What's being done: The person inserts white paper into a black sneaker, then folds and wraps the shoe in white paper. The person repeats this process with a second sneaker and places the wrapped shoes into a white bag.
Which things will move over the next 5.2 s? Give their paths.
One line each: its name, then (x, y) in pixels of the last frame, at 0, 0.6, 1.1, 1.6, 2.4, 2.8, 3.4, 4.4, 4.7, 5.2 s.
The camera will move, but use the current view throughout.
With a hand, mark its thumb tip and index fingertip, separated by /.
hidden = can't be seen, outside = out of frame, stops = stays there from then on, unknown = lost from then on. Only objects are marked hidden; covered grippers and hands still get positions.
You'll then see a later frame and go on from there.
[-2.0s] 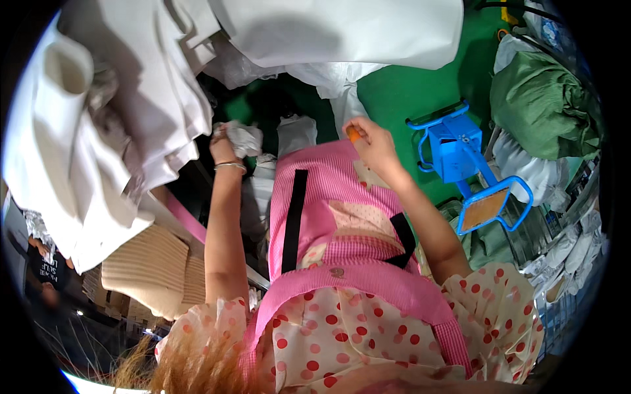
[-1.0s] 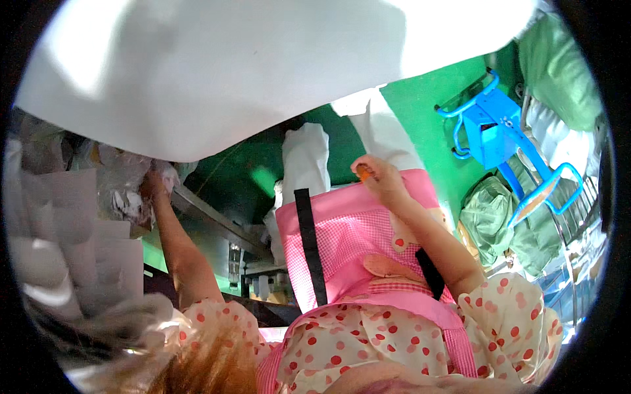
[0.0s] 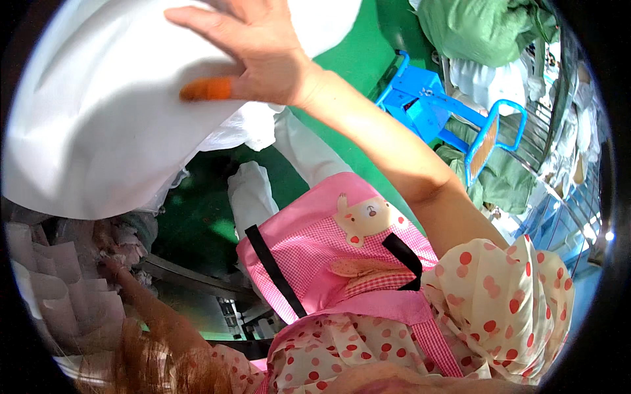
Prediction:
large white paper sheet: (143, 89) (179, 22) (129, 104) (128, 97) (184, 91) (198, 343) outside hidden hidden hidden
left hand: (104, 254)/(98, 254) (134, 240)/(120, 236) (226, 228)/(191, 217) (136, 219)/(143, 204) (164, 171)/(165, 171) (151, 373)/(161, 359) outside unknown
right hand: (203, 94)/(182, 25) (181, 61)/(190, 46) (254, 115)/(260, 110) (307, 33)/outside outside outside unknown

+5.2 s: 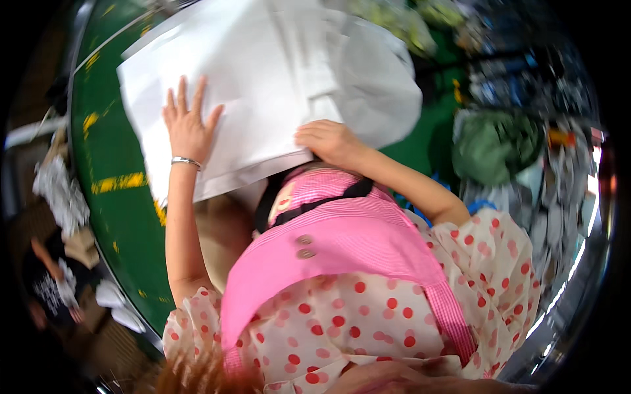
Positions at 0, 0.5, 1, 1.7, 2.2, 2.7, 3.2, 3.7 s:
large white paper sheet: (375, 84) (375, 84) (352, 96) (356, 97) (360, 102) stops
left hand: (214, 110)/(203, 82) (256, 108)/(247, 80) (321, 132)/(311, 129) (333, 130)/(330, 132) (341, 120)/(334, 121) (329, 113)/(326, 120) (327, 113)/(327, 116) (328, 114)/(320, 112)
right hand: (310, 146)/(301, 140) (373, 127)/(375, 114) (334, 125)/(337, 111) (347, 116)/(346, 106) (345, 123)/(343, 114) (352, 118)/(346, 112) (347, 114)/(344, 112) (351, 110)/(349, 106)

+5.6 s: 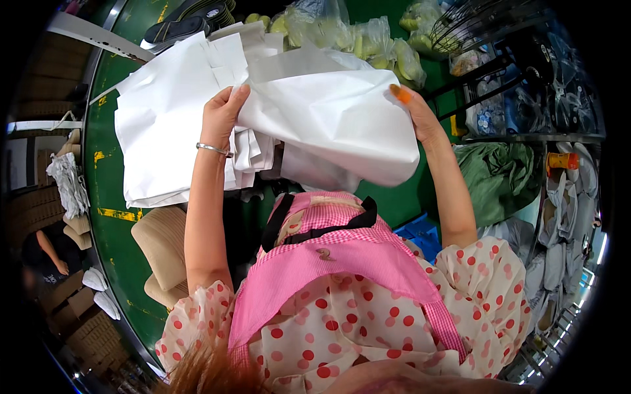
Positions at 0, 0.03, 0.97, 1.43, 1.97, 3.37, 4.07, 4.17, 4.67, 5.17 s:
large white paper sheet: (330, 118) (331, 116) (254, 91) (206, 126) (106, 136) (188, 129) (183, 129) stops
left hand: (246, 86)/(249, 91) (245, 85)/(248, 90) (116, 144)/(125, 131) (72, 127)/(75, 112) (26, 182)/(24, 166) (183, 130)/(163, 121) (182, 97)/(163, 87) (184, 97)/(165, 87) (171, 102)/(158, 90) (300, 177)/(289, 162)
right hand: (390, 91)/(380, 89) (390, 89)/(382, 87) (413, 49)/(409, 36) outside (172, 12)/outside (211, 137)/(198, 116) (201, 169)/(187, 150) (204, 166)/(190, 146) (224, 147)/(217, 132) (312, 154)/(319, 143)

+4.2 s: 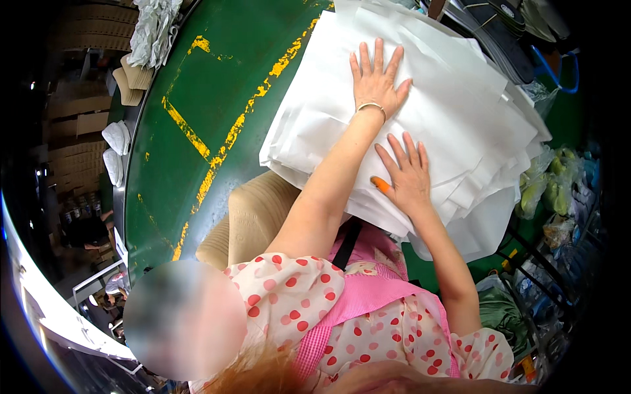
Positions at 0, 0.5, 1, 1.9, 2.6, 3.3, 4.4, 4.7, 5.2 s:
large white paper sheet: (483, 225) (483, 225) (483, 225) (495, 226) (493, 237) (495, 255) (501, 268) (503, 268) (506, 265)
left hand: (409, 81)/(401, 48) (393, 71)/(390, 43) (424, 243)/(427, 223) (433, 229)/(430, 228) (460, 229)/(455, 231) (465, 230)/(466, 236) (468, 254)/(466, 251) (467, 254)/(466, 252) (466, 260)/(466, 257)
right hand: (378, 179)/(383, 148) (427, 200)/(438, 185) (440, 224)/(451, 220) (465, 222)/(468, 219) (461, 234)/(462, 228) (467, 249)/(471, 246) (466, 266)/(470, 261) (470, 266)/(475, 260) (473, 264)/(475, 256)

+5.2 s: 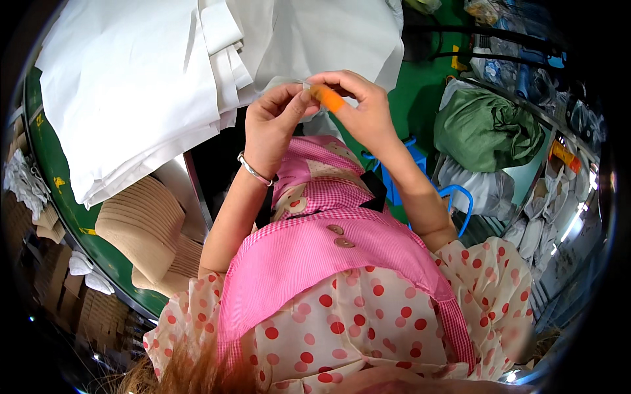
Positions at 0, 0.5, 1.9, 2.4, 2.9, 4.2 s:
large white paper sheet: (335, 44) (378, 56) (363, 31) (343, 25) (354, 27) (483, 50)
large white paper sheet: hidden (316, 88) hidden hidden hidden (323, 52)
left hand: (305, 94)/(310, 88) (257, 96)/(262, 99) (264, 64)/(259, 60) (270, 69)/(266, 71) (257, 76)/(276, 77) (260, 111)/(259, 111)
right hand: (327, 89)/(320, 77) (434, 54)/(438, 51) (307, 84)/(303, 70) (296, 89)/(308, 83) (291, 80)/(295, 60) (543, 80)/(540, 54)

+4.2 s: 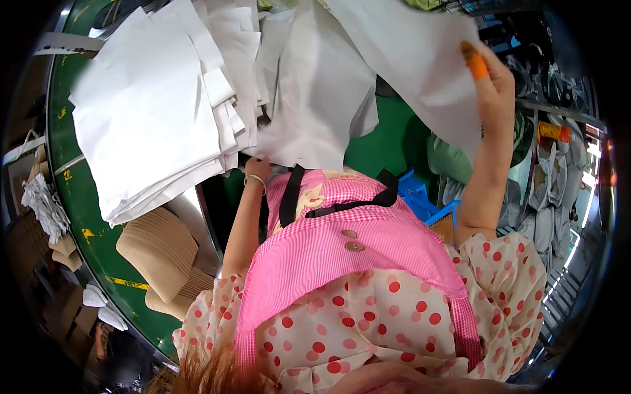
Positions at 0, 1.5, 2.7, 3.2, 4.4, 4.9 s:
large white paper sheet: (419, 59) (191, 139) (207, 198) (193, 200) hidden (140, 114)
large white paper sheet: (315, 98) hidden hidden hidden (332, 81) (332, 81)
left hand: (267, 156)/(267, 156) (157, 206)/(160, 201) (223, 247)/(212, 246) (243, 256)/(233, 249) unknown
right hand: (472, 59)/(465, 40) (298, 71)/(264, 112) (270, 104)/(256, 97) (231, 117)/(206, 126) unknown

